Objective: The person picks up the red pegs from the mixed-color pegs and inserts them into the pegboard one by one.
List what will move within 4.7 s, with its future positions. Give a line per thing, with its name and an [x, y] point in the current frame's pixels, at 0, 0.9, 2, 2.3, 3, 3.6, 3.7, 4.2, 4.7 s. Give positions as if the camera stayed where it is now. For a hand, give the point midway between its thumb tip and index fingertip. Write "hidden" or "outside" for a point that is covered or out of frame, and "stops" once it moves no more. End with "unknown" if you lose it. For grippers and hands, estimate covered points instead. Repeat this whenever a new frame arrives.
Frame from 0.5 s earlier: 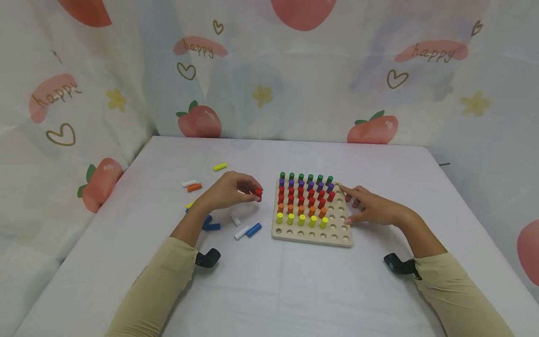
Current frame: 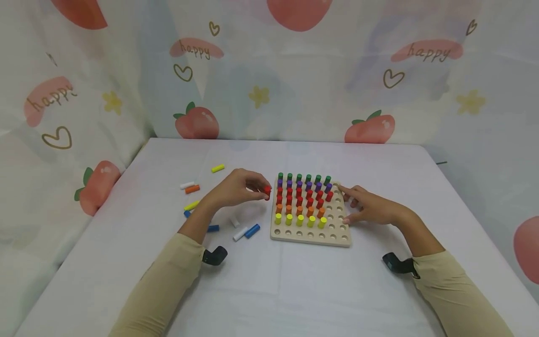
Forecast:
red cylindrical peg: [267, 193] [301, 192] [329, 198] [332, 199] [332, 204] stops
left hand: [278, 192] [312, 193] [340, 197] [342, 199] [344, 203] stops

